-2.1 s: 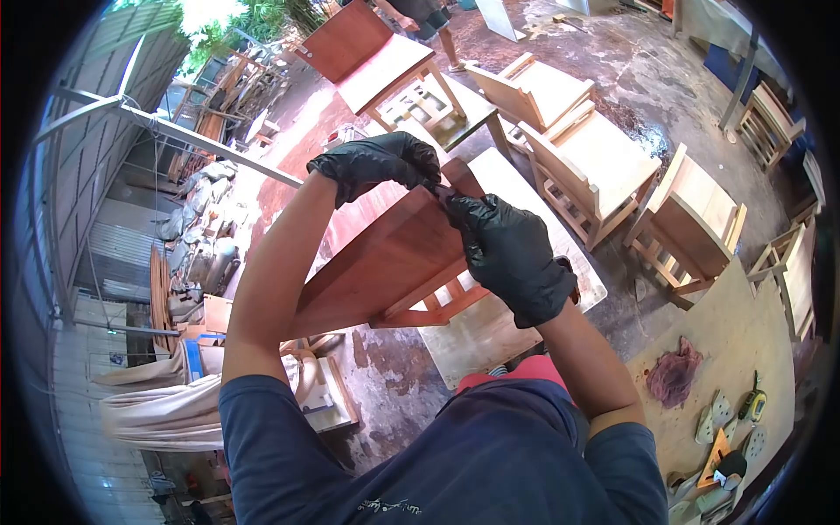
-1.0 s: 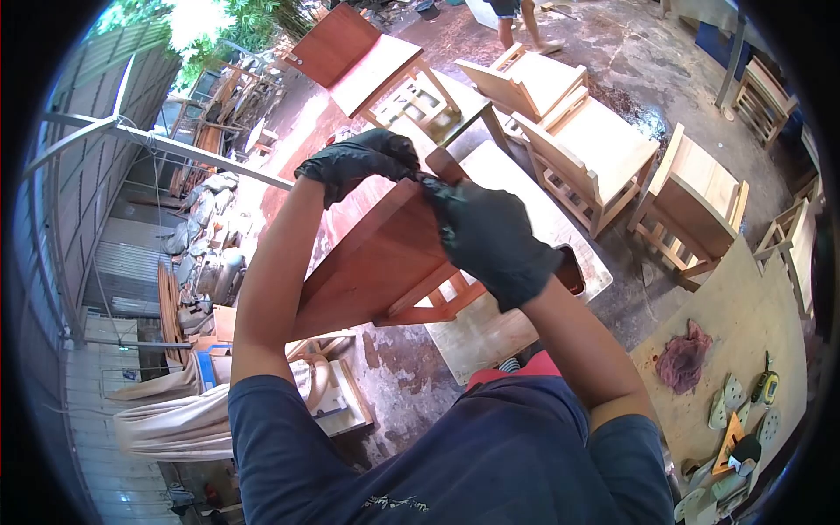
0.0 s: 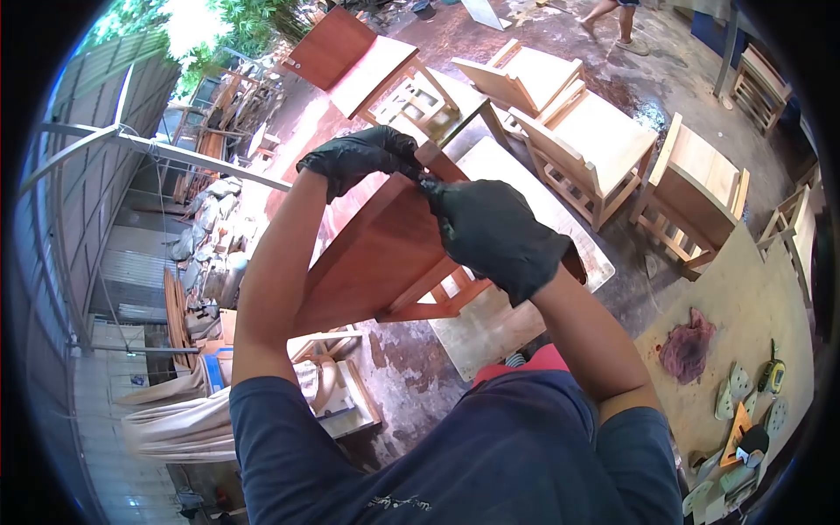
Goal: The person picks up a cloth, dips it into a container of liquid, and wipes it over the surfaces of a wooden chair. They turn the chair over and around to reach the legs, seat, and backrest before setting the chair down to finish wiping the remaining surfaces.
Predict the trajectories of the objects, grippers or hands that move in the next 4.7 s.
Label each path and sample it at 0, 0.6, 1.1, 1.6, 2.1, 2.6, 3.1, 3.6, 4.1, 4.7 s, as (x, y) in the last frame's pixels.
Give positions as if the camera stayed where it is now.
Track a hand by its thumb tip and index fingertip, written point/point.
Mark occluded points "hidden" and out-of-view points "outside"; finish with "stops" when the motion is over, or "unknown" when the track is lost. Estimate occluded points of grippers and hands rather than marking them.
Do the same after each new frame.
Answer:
small dark stain-soaked cloth: (424, 177) (457, 205) (462, 273) (411, 199) (420, 214) (408, 202) (430, 190) (425, 180) (439, 194) (442, 201)
left hand: (399, 164)/(409, 147) (374, 156)/(386, 151) (334, 224)/(334, 196) (313, 239)/(314, 215) (317, 241)/(326, 217) (375, 188)/(392, 181) (386, 171)/(393, 149) (398, 161)/(404, 151) (420, 159)/(417, 154) (415, 166)/(416, 157)
right hand: (439, 207)/(429, 197) (486, 239)/(467, 217) (425, 206)/(409, 187) (440, 230)/(414, 205) (443, 234)/(420, 212) (432, 213)/(397, 193) (427, 204)/(438, 176) (425, 212)/(423, 192) (438, 207)/(441, 197) (441, 212)/(448, 206)

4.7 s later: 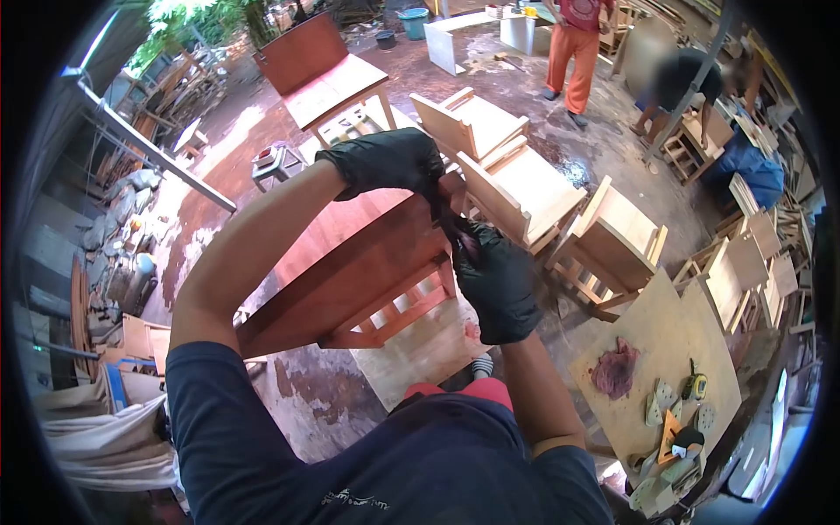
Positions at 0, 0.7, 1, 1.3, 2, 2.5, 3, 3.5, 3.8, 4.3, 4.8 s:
small dark stain-soaked cloth: (454, 228) (450, 218) (451, 216) (468, 240) (460, 234) (444, 210) (447, 213) (446, 199) (449, 209) stops
left hand: (435, 191)/(433, 182) (435, 183)/(436, 174) (433, 184)/(433, 173) (429, 189)/(430, 184) (416, 180)/(411, 178) (411, 178)/(423, 178) (445, 183)/(448, 172) (438, 173)/(445, 168) (433, 184)/(442, 178) (428, 182)/(433, 177) (436, 181)/(438, 163)
right hand: (454, 238)/(459, 234) (452, 226)/(454, 205) (451, 227)/(456, 209) (471, 252)/(475, 237) (461, 251)/(469, 231) (445, 238)/(447, 215) (457, 233)/(457, 213) (454, 226)/(449, 193) (467, 237)/(463, 216) (469, 237)/(464, 220) (463, 229)/(463, 214)

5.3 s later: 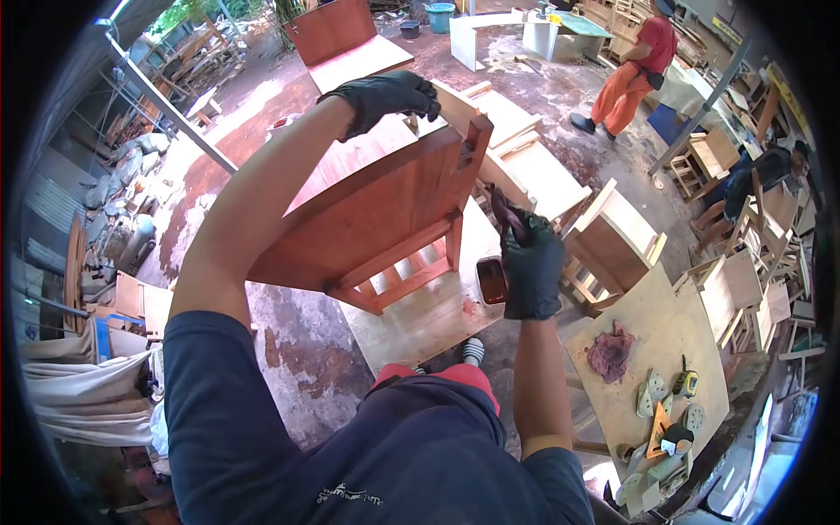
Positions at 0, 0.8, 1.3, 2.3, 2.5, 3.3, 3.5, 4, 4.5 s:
small dark stain-soaked cloth: (505, 213) (525, 312) (513, 299) (497, 289) (495, 290) (519, 218) (494, 195) (469, 176) (464, 165)
left hand: (430, 108)/(436, 114) (360, 184)/(348, 138) (358, 177)/(359, 141) (350, 177)/(324, 153) (348, 179)/(327, 154) (349, 181)/(356, 150) stops
right hand: (510, 224)/(514, 213) (536, 306)/(530, 297) (517, 291)/(517, 283) (498, 290)/(493, 283) (495, 290)/(494, 288) (515, 223)/(524, 204) (494, 193)/(492, 177) (467, 178)/(464, 156) (465, 177)/(457, 154)

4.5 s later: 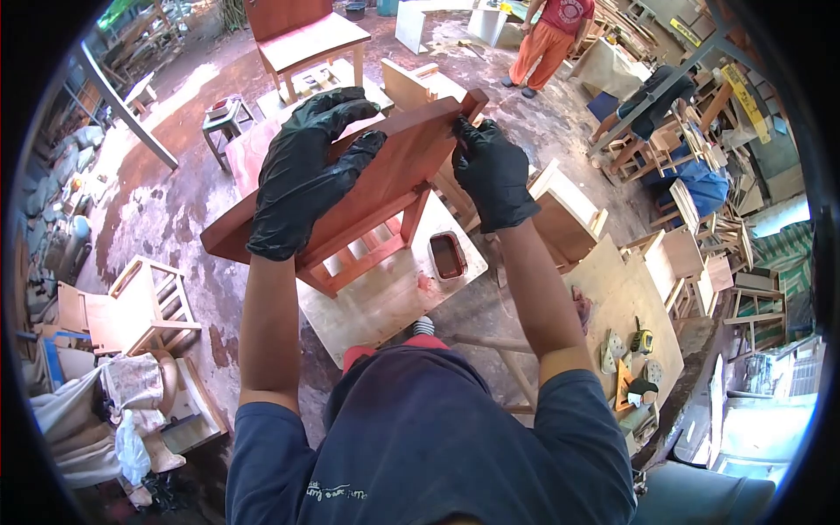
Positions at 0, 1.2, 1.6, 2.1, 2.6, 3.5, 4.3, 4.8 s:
small dark stain-soaked cloth: (462, 135) (473, 128) (490, 133) (543, 118) (487, 115) (476, 104) (471, 124) (448, 116)
left hand: (371, 136)/(372, 110) (368, 143)/(373, 116) (365, 142)/(378, 112) (491, 108)/(490, 92) (443, 92)/(436, 96) (443, 91)/(443, 93) (430, 92)/(429, 92) (406, 97)/(408, 98)
right hand: (462, 146)/(455, 124) (471, 137)/(465, 124) (479, 148)/(474, 134) (518, 134)/(512, 114) (464, 139)/(472, 121) (472, 144)/(473, 123) (477, 149)/(473, 136) (473, 136)/(471, 121)

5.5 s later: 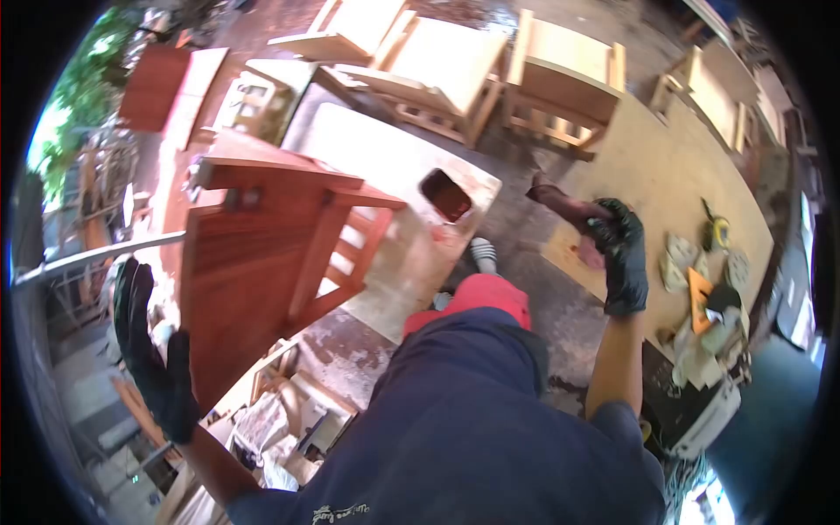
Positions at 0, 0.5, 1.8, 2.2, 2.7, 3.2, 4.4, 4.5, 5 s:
small dark stain-soaked cloth: (567, 206) (623, 230) (443, 242) stops
larger crumpled pink rag: (589, 249) (589, 249) (604, 233) (662, 232) (591, 191) (638, 144) (205, 211) (204, 206) (340, 208)
left hand: (179, 324)/(146, 271) (199, 349)/(171, 313) unknown
right hand: (587, 222)/(590, 205) (649, 237)/(642, 230) (617, 237)/(628, 233) (670, 224)/(658, 202) (613, 174)/(595, 168) (619, 166)/(587, 151) (201, 239)/(189, 211) (203, 239)/(192, 210) (329, 223)/(327, 206)

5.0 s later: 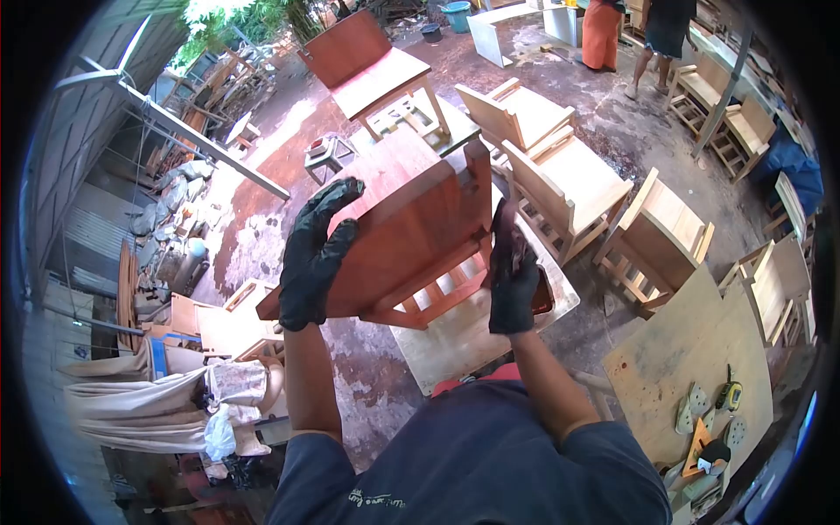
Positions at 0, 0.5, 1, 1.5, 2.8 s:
larger crumpled pink rag: (508, 243) (459, 216) (489, 179) (467, 189) (491, 115)
left hand: (352, 222)/(356, 191) (359, 232)/(363, 198) (367, 236)/(364, 196) (368, 238)/(368, 195) (353, 236)/(339, 189)
right hand: (501, 247)/(503, 235) (436, 222)/(460, 202) (465, 183)/(486, 173) (438, 210)/(459, 190) (501, 78)/(489, 95)

